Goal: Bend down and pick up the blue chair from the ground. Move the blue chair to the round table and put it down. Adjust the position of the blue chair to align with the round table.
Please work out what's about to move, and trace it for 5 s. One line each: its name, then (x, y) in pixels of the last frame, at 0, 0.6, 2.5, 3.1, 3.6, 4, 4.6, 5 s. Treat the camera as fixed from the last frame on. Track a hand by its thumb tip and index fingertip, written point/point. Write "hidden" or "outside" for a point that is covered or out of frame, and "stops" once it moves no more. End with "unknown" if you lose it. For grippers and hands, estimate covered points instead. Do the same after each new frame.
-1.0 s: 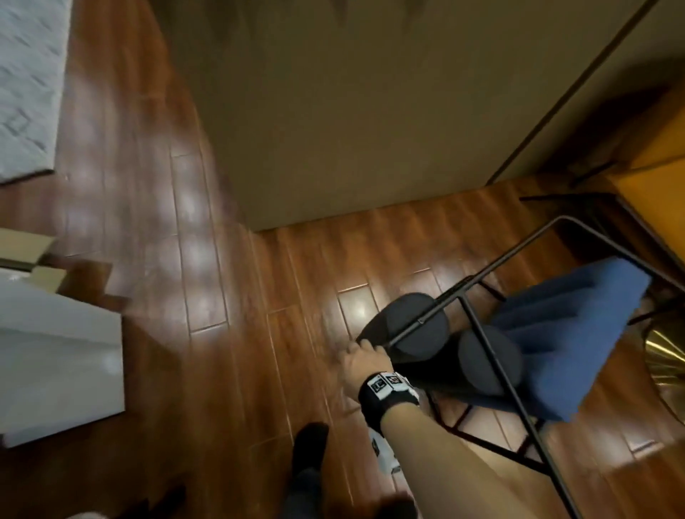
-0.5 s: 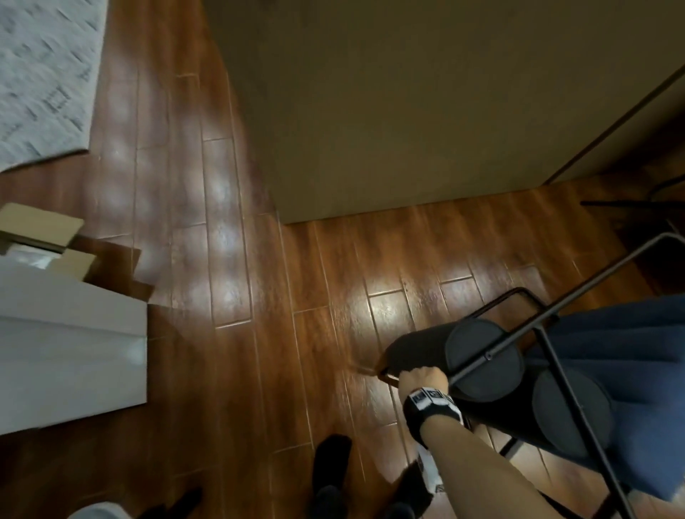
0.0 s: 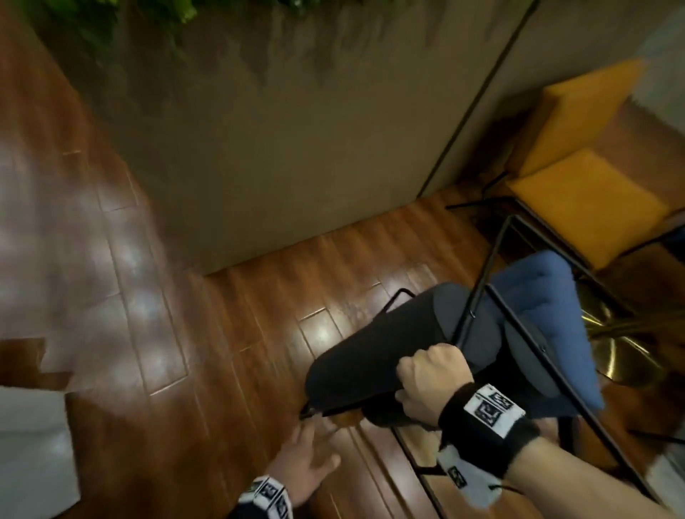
blue chair with dark bolster backrest: (503, 337) outside hidden hidden hidden hidden outside outside
left hand: (347, 453)/(322, 408) outside unknown
right hand: (396, 385)/(409, 378) outside unknown

